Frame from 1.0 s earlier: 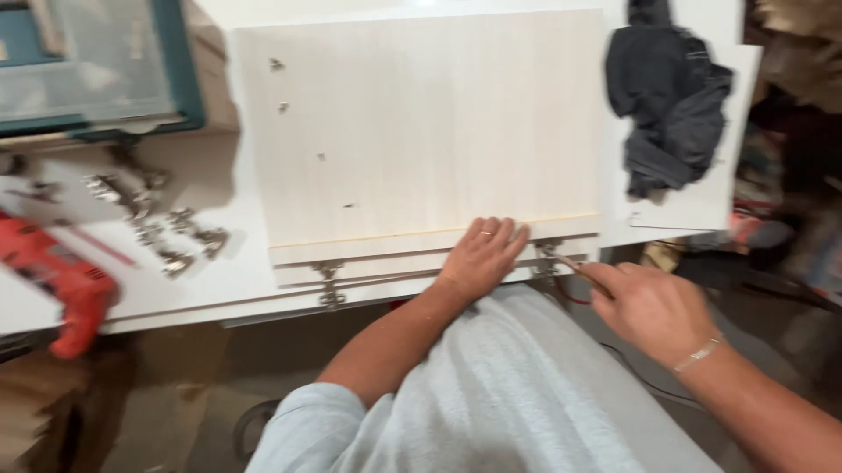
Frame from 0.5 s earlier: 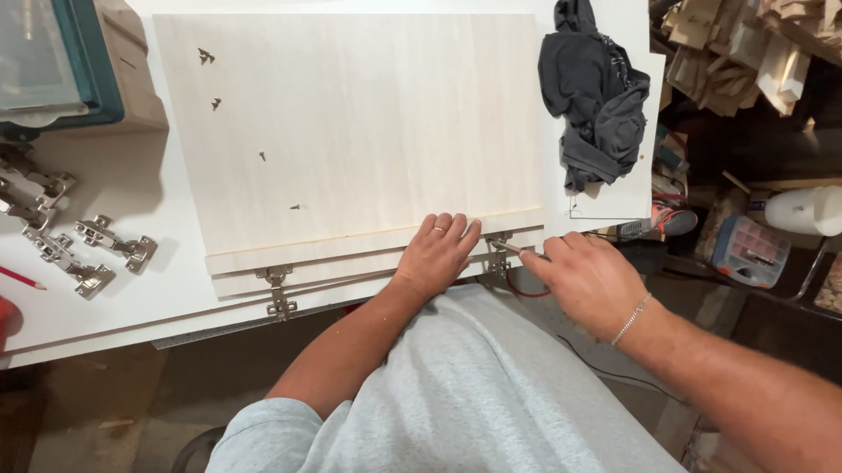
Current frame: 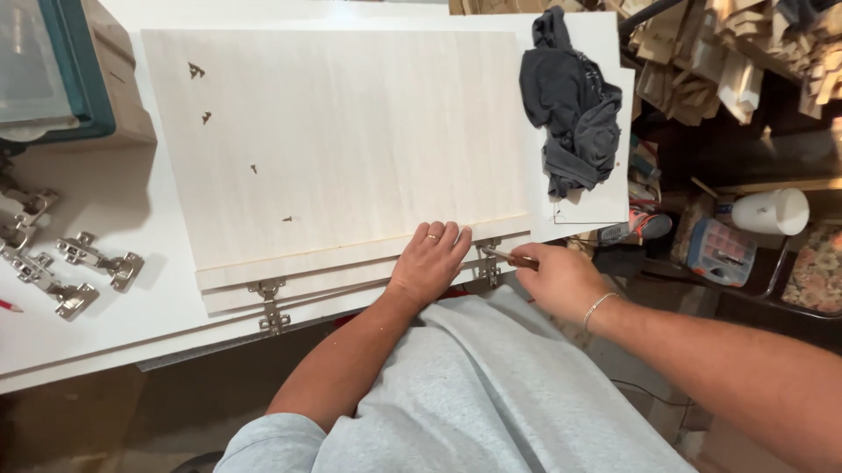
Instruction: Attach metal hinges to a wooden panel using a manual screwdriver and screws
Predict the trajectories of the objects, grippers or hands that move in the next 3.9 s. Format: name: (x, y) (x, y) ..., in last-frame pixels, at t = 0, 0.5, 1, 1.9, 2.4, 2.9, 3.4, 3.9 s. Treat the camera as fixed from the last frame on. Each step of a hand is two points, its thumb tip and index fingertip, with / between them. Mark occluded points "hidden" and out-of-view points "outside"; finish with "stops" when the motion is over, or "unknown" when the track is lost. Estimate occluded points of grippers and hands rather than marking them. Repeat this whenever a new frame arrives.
manual screwdriver: (520, 261) (549, 271) (543, 255) (533, 253) (536, 252) (539, 251) (568, 414) (523, 268)
right hand: (521, 270)/(514, 254) (554, 286)/(549, 262) (557, 273)/(542, 257) (553, 268)/(536, 256) (547, 267)/(533, 247) (543, 261)/(538, 247) (666, 441)/(621, 400) (539, 288)/(527, 269)

